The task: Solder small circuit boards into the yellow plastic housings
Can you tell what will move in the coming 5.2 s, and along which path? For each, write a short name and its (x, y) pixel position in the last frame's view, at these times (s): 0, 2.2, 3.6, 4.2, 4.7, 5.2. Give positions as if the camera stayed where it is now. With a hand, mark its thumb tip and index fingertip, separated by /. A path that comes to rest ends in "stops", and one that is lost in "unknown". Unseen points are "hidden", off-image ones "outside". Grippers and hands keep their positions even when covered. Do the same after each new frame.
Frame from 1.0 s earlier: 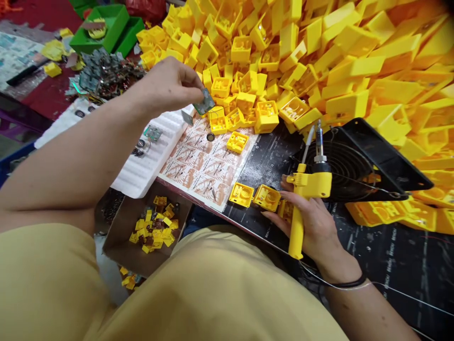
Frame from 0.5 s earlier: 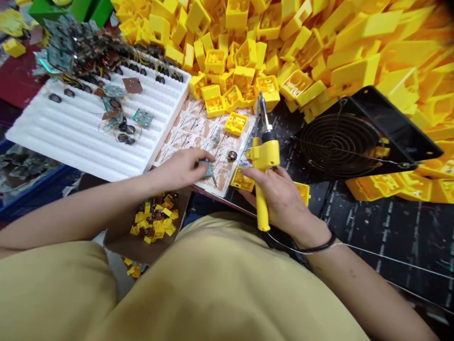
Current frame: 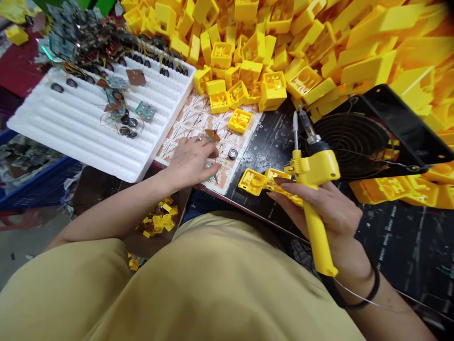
yellow soldering gun: (314, 170) hidden (317, 206) (319, 203) (326, 205) (323, 207)
small wired circuit board: (211, 169) hidden hidden (229, 171) (229, 183) (228, 188)
left hand: (218, 164)/(213, 157) (240, 175)/(237, 177) (248, 169)/(242, 169) (242, 178)/(243, 164) (241, 183)/(243, 181) (246, 185)/(247, 181)

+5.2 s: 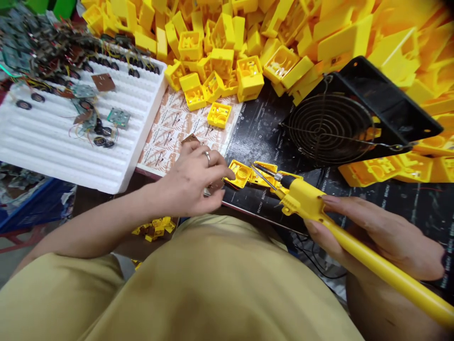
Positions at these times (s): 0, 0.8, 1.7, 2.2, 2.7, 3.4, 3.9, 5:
yellow soldering gun: (304, 200) (326, 175) (300, 204) (287, 218) (313, 219) (310, 205) (300, 205) (293, 220)
left hand: (227, 184)/(229, 179) (229, 183)/(230, 185) (229, 169)/(227, 173) (228, 171)/(226, 173) (229, 171)/(226, 173) (231, 170)/(228, 173) (232, 180)/(231, 170) (228, 175)/(225, 176)
right hand: (309, 218)/(314, 200) (288, 207)/(300, 177) unknown

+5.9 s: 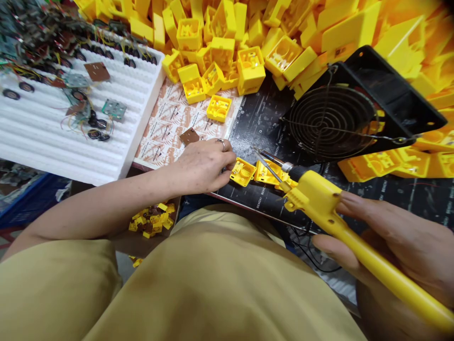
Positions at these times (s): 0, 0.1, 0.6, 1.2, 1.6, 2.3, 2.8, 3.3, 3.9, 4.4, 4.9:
yellow soldering gun: (316, 198) (314, 198) (317, 159) (265, 106) (279, 133) (321, 158) hidden hidden (295, 182) (321, 175) (328, 166)
yellow plastic housing: (242, 171) (242, 171) (235, 182) stops
yellow plastic housing: (268, 172) (268, 172) (268, 172) (246, 139) (249, 157) (250, 157) (250, 157) (253, 156) (252, 151) stops
small wired circuit board: (189, 137) (189, 137) (190, 138) (190, 139) (202, 136) (198, 142) hidden hidden hidden hidden hidden
left hand: (229, 169)/(225, 171) (228, 169)/(225, 171) (226, 155)/(227, 142) (185, 141)/(187, 133) (193, 140)/(198, 142) (207, 141)/(205, 142) (224, 149)/(225, 153) (238, 152)/(233, 156) (240, 151)/(234, 153) stops
right hand: (311, 230)/(349, 192) (311, 231)/(347, 194) (282, 199)/(280, 185) (249, 152)/(247, 133) (251, 171)/(251, 155) (284, 183)/(283, 180) unknown

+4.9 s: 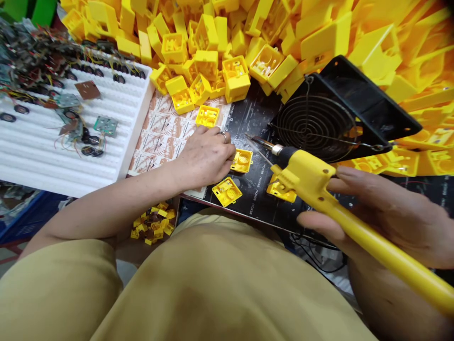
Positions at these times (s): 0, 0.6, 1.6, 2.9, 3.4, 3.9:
yellow soldering gun: (308, 178) (298, 151) hidden (287, 193) (343, 181) (282, 168)
yellow plastic housing: (241, 161) (236, 160) (237, 169) (238, 169) (241, 171) hidden
yellow plastic housing: (282, 189) (282, 189) (282, 189) (282, 189) (282, 189) (256, 185)
left hand: (229, 159)/(223, 160) (205, 142)/(210, 138) (227, 156)/(226, 161) (228, 159)/(223, 163) (235, 201)/(251, 175) (222, 154)/(227, 123)
right hand: (296, 208)/(332, 167) (270, 184)/(261, 171) unknown

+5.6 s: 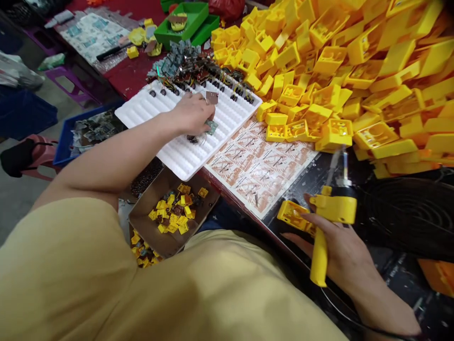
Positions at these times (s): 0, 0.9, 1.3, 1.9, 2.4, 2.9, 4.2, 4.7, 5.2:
yellow soldering gun: (333, 209) (411, 241) (414, 254) (422, 283) (371, 263) (440, 279) (369, 204) hidden hidden
yellow plastic housing: (309, 223) (339, 231) (340, 232) (340, 232) (340, 232) (340, 232) (334, 229) (355, 234) (355, 234)
left hand: (209, 128)/(208, 121) (276, 189)/(277, 186) (290, 192)/(285, 193) (302, 199)/(295, 201) (303, 200)/(296, 201) (303, 200)/(295, 200) (302, 204)/(298, 206) (302, 202)/(294, 205) (300, 203)/(291, 203)
right hand: (290, 229)/(296, 214) (345, 244)/(359, 246) unknown

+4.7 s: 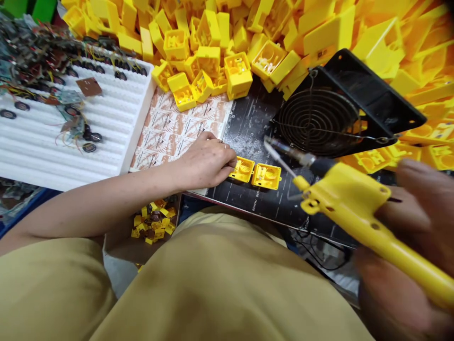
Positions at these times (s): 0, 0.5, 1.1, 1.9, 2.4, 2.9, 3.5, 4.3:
yellow soldering gun: hidden hidden (313, 203) (294, 203) (331, 190) (335, 183) (292, 157) (281, 153)
yellow plastic housing: (267, 176) (267, 176) (267, 176) (267, 176) (267, 176) (267, 176) (261, 178) (253, 177)
yellow plastic housing: (242, 170) (243, 169) (243, 170) (244, 171) (244, 171) (243, 172) (199, 190) hidden
yellow plastic housing: (179, 81) (179, 81) (179, 81) (179, 81) (179, 81) (179, 81) (179, 81) (205, 148)
left hand: (228, 165)/(226, 170) (227, 167)/(224, 169) (227, 165)/(225, 170) (227, 166)/(226, 170) (228, 167)/(227, 171) (228, 167)/(227, 171) (200, 205)/(221, 192) (202, 150)/(211, 139)

